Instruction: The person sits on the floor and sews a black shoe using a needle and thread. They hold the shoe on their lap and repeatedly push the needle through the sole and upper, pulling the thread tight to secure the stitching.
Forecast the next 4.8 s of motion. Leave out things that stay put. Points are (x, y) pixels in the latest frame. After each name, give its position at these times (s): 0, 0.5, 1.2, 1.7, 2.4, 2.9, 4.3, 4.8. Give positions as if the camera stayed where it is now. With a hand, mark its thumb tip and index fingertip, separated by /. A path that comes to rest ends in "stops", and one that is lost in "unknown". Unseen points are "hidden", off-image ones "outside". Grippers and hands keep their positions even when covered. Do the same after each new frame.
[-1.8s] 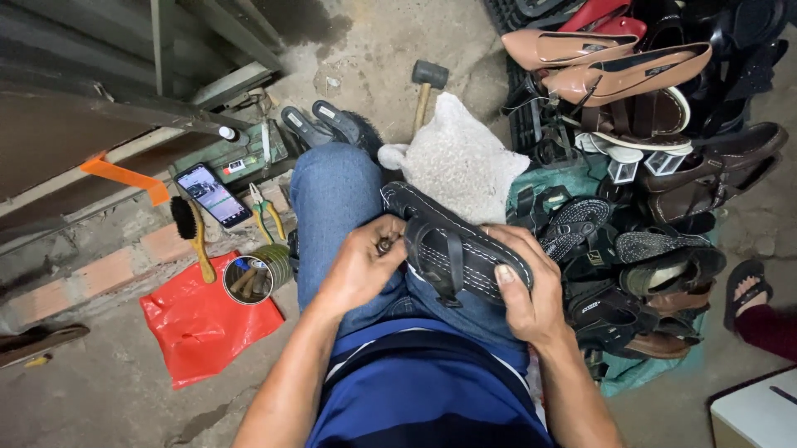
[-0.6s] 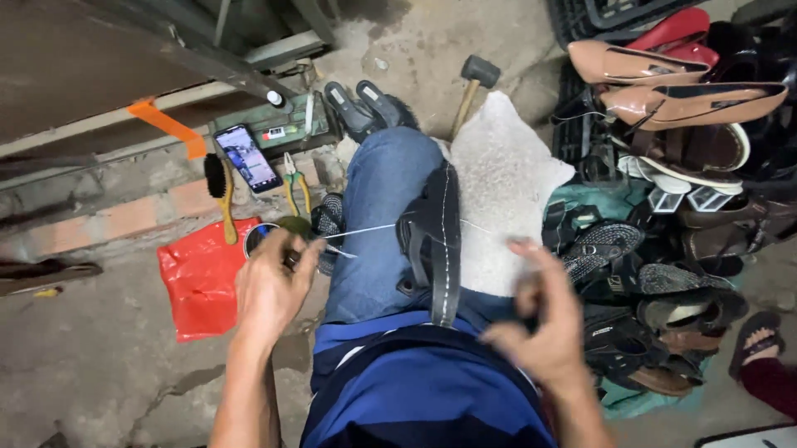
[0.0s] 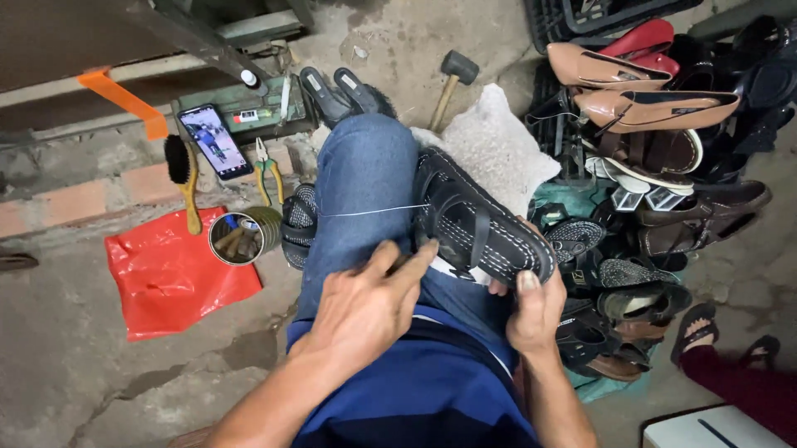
black sandal with white stitching: (479, 224) (481, 213) (475, 223) (461, 215) (493, 287) (486, 321) (386, 211) (376, 209)
wooden-handled stitching awl: (405, 259) (418, 238) hidden hidden hidden hidden hidden hidden
left hand: (411, 281)/(433, 247) (424, 253)/(442, 234) (409, 230)/(434, 213) (415, 206)/(403, 216) (446, 341)/(438, 341) (441, 329)/(447, 294) (394, 186)/(406, 147) (388, 184)/(399, 143)
right hand: (526, 272)/(519, 226) (544, 253)/(506, 243) (492, 265)/(499, 224) (471, 260)/(489, 209) (500, 366)/(528, 318) (465, 408)/(515, 377) (454, 185)/(459, 169) (448, 181)/(438, 171)

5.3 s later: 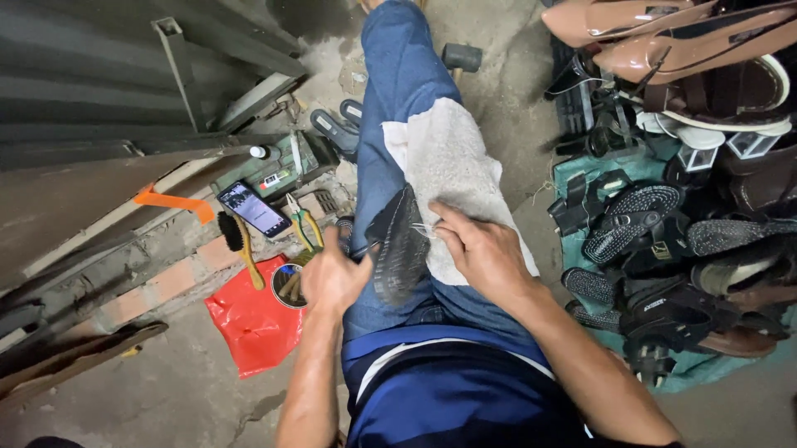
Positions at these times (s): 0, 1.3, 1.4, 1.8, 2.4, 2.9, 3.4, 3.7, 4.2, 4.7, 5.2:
black sandal with white stitching: (397, 244) (444, 226) (444, 228) (437, 220) (423, 222) (422, 223) (410, 229) (409, 229) (410, 238) (434, 240) (461, 238)
wooden-handled stitching awl: (355, 255) (396, 268) (399, 277) (400, 248) (393, 246) (386, 245) hidden hidden hidden hidden hidden
white thread: (423, 229) (391, 235) (389, 236) hidden hidden hidden (364, 245) (391, 229) hidden hidden hidden
left hand: (386, 254)/(354, 240) (404, 270)/(406, 273) (403, 277)/(403, 286) (405, 253)/(401, 263) (398, 235)/(401, 237) (404, 247)/(403, 252) (321, 274)/(322, 275) (386, 254)/(369, 213) (394, 259)/(404, 260) (420, 267)/(438, 268) (425, 280)/(436, 265)
right hand: (439, 231)/(434, 208) (445, 269)/(442, 227) (440, 272)/(439, 231) (444, 268)/(477, 273) (439, 272)/(475, 284) (439, 272)/(470, 287) (551, 207)/(564, 189) (436, 239)/(428, 206) (437, 257)/(423, 263) (446, 293)/(464, 291) (487, 273)/(484, 264)

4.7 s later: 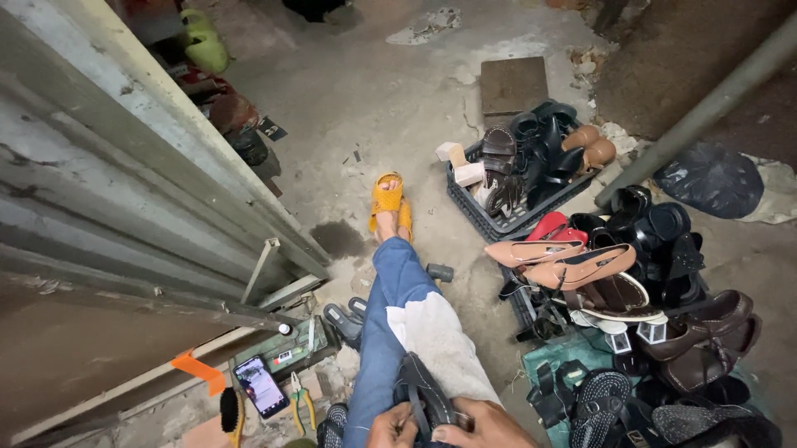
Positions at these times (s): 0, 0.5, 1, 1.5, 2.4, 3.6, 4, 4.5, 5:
black sandal with white stitching: (426, 398) (448, 402) (468, 396) (468, 392) (446, 398) (407, 404) stops
wooden-handled stitching awl: hidden hidden (428, 430) (430, 428) hidden (365, 420) stops
white thread: hidden hidden (386, 432) (386, 432) hidden (442, 399) (436, 396) (440, 403) (447, 413)
left hand: (415, 415)/(431, 416) (420, 430)/(429, 417) outside/(423, 428) (430, 442)/(439, 409) (392, 411)/(413, 394) (276, 412)/(272, 402) (261, 383)/(239, 359) (250, 382)/(238, 373) (258, 382)/(238, 371)
right hand: (438, 424)/(453, 429) (470, 414)/(469, 414) (487, 397)/(491, 425) (492, 394)/(486, 403) (451, 412)/(447, 395) (439, 393)/(439, 391) (432, 379)/(427, 363) (447, 391)/(440, 385) (458, 396)/(451, 389)

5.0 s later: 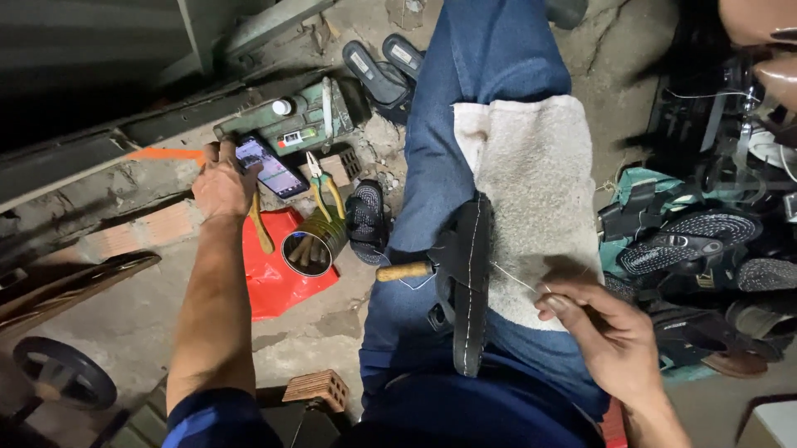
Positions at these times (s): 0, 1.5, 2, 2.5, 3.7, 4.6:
black sandal with white stitching: (464, 281) (466, 276) (480, 292) (464, 289) (497, 310) (507, 319)
wooden-handled stitching awl: (405, 270) (411, 278) (376, 287) (341, 296) (455, 348) (446, 289)
white thread: (517, 280) (500, 247) (508, 262) (404, 262) (472, 304) (473, 261)
left hand: (261, 164)/(231, 146) (434, 275)/(434, 260) (453, 292)/(459, 222) (393, 308)/(347, 273) (474, 357)/(455, 367) (461, 304)/(456, 298)
right hand: (555, 307)/(546, 290) (518, 290)/(512, 270) (521, 306)/(509, 268) (513, 305)/(518, 279) (529, 352)/(521, 289) (523, 350)/(531, 331)

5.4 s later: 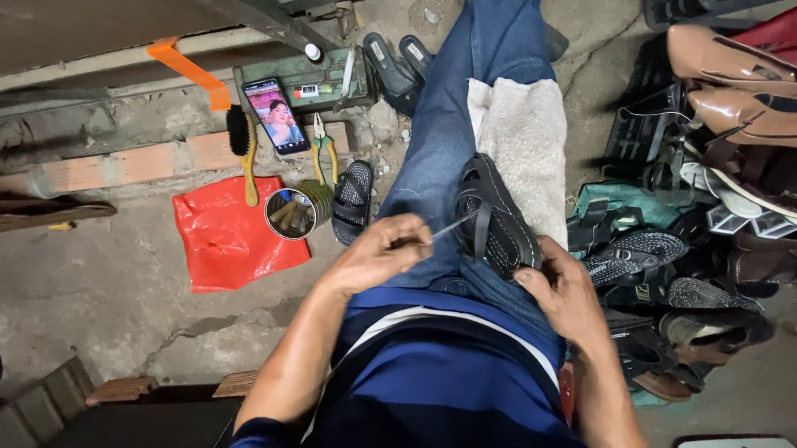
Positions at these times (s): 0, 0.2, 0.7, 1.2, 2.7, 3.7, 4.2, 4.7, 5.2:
black sandal with white stitching: (493, 219) (482, 219) (482, 219) (482, 219) (538, 224) (537, 219) (541, 222) (524, 226) (485, 235)
wooden-handled stitching awl: (405, 243) (341, 246) (410, 227) (446, 235) (416, 230) (489, 246) hidden hidden hidden
white thread: (451, 225) (412, 227) (451, 213) (396, 209) (461, 222) (430, 183) stops
left hand: (429, 247)/(435, 249) (358, 253)/(367, 252) (438, 227)/(442, 213) (451, 229)/(457, 226) (426, 233)/(433, 214) (495, 265)/(515, 236) (487, 255)/(509, 232) (488, 239)/(507, 234) (458, 233)/(447, 208)
right hand: (508, 268)/(518, 258) (632, 239)/(629, 266) (517, 234)/(515, 201) (567, 241)/(562, 250) (587, 249)/(576, 263) (584, 248)/(573, 262) (560, 256)/(556, 266) (538, 266)/(550, 236) (596, 238)/(605, 224)

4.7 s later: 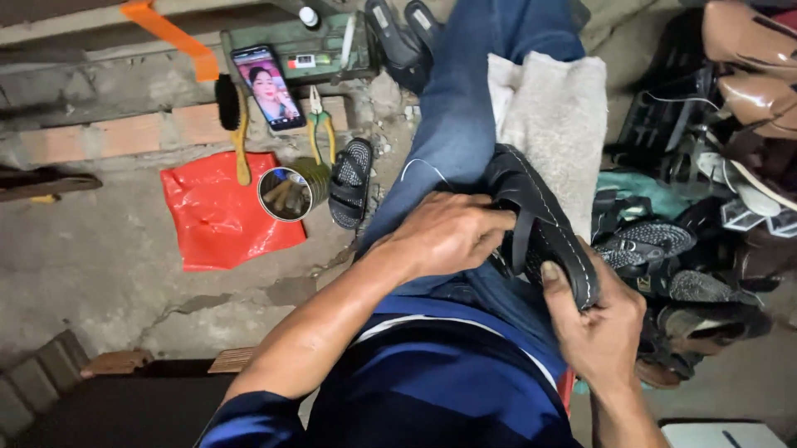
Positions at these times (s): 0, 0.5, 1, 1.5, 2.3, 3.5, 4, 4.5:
black sandal with white stitching: (538, 227) (494, 233) (490, 230) (493, 230) (491, 238) (516, 248) (501, 244) (515, 249)
wooden-handled stitching awl: hidden hidden (450, 218) (453, 221) (443, 235) (448, 245) (443, 293) (448, 246)
white thread: (423, 163) (423, 163) (423, 163) (520, 225) (450, 187) (438, 179) (424, 218) (473, 227)
left hand: (496, 236)/(516, 230) (464, 228)/(455, 202) (460, 228)/(491, 172) (463, 234)/(487, 171) (488, 243)/(437, 179) (466, 247)/(471, 243) (464, 293)/(461, 297) (480, 240)/(472, 239)
right hand: (550, 269)/(564, 237) (614, 241)/(625, 226) (541, 219)/(540, 218) (549, 240)/(539, 225) (526, 251)/(518, 239) (502, 304)/(548, 248) (484, 310)/(518, 262) (497, 303)/(525, 287)

